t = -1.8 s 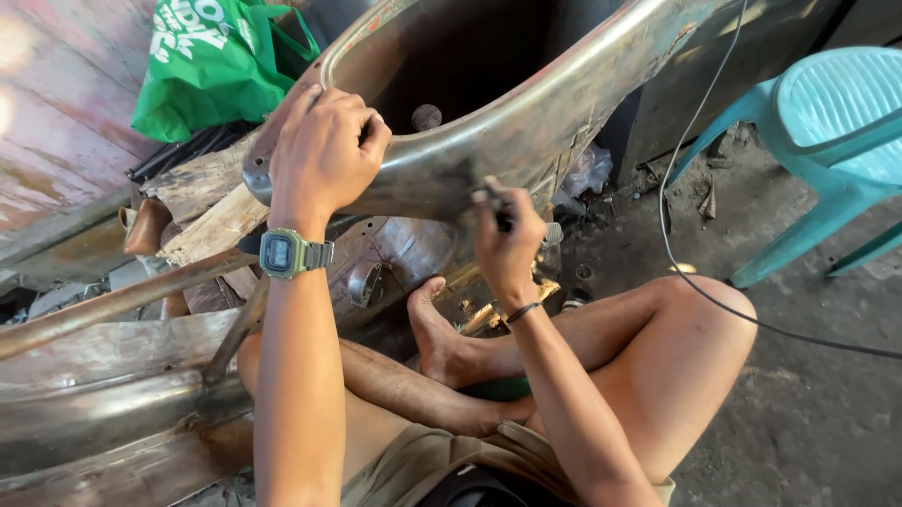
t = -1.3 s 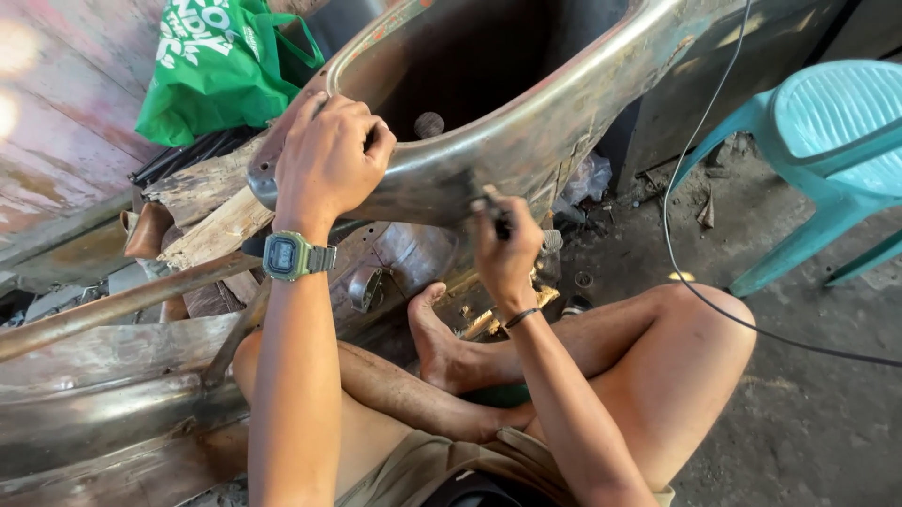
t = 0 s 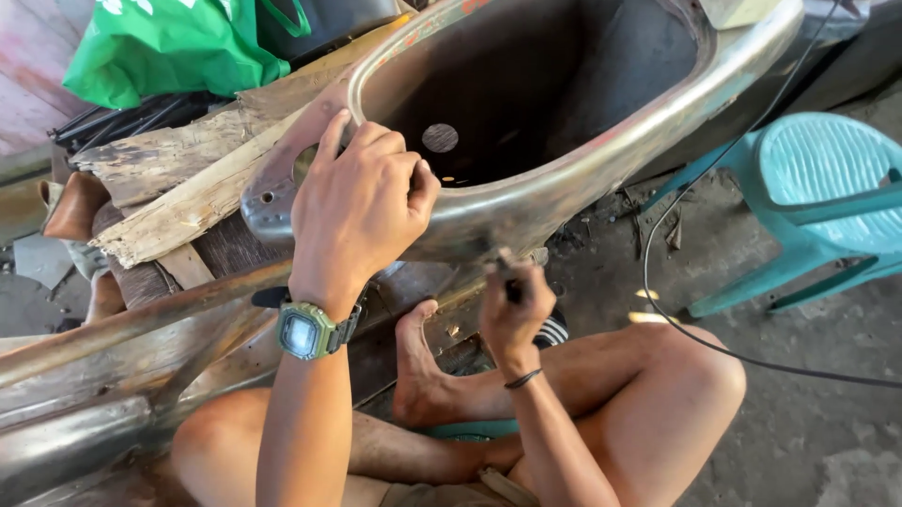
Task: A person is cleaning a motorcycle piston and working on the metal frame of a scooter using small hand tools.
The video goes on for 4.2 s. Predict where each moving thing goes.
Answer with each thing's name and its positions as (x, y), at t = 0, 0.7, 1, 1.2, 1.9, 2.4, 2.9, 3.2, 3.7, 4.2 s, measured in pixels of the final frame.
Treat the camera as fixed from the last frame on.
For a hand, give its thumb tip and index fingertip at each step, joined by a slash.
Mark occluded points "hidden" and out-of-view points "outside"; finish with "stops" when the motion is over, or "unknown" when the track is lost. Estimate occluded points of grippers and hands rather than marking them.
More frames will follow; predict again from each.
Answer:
small black wire brush: (506, 272) (518, 263) (523, 250) (518, 255) (526, 245) (550, 234) (564, 232) (590, 214) (557, 237) (594, 208)
left hand: (422, 169)/(404, 196) (425, 165)/(404, 191) (434, 166)/(418, 180) (431, 164)/(408, 191) (430, 166)/(406, 193) (429, 166)/(406, 198) (432, 165)/(411, 196) (424, 166)/(402, 209) stops
right hand: (495, 264)/(503, 283) (505, 261)/(515, 269) (511, 256)/(519, 264) (507, 252)/(515, 246) (516, 247)/(522, 256) (542, 242)/(542, 235) (558, 234)/(556, 233) (581, 219)/(576, 219) (550, 235)/(548, 242) (586, 206)/(589, 204)

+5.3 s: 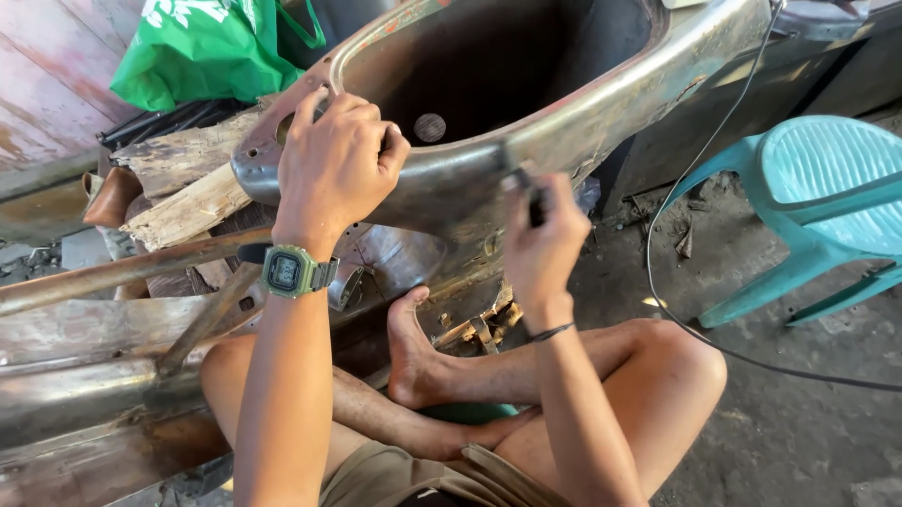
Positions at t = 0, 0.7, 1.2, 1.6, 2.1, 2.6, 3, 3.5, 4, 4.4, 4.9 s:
small black wire brush: (523, 184) (543, 152) (585, 141) (569, 154) (520, 165) (567, 153) (520, 169) (585, 144) (502, 171) (514, 174) (580, 143)
left hand: (391, 131)/(373, 170) (389, 130)/(372, 173) (388, 131)/(376, 168) (391, 130)/(378, 166) (394, 129)/(382, 165) stops
right hand: (512, 179)/(520, 189) (536, 161)/(544, 158) (571, 131)/(591, 158) (566, 152)/(578, 166) (498, 167)/(521, 171) (551, 145)/(568, 165) (508, 169)/(526, 179) (583, 131)/(593, 166) (485, 175)/(507, 184) (493, 173)/(517, 187) (578, 127)/(592, 161)

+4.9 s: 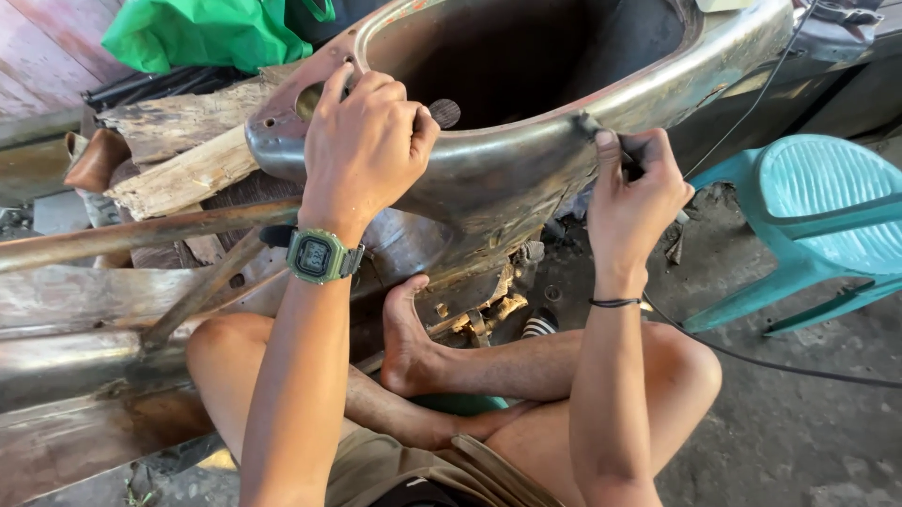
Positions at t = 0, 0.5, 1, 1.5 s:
small black wire brush: (609, 142) (557, 137) (615, 134) (567, 161)
left hand: (423, 112)/(404, 142) (419, 86)/(409, 94) (391, 70)/(392, 52) (380, 79)/(386, 57)
right hand: (609, 126)/(618, 162) (548, 133)/(572, 147) (610, 130)/(622, 142) (562, 158)/(563, 179)

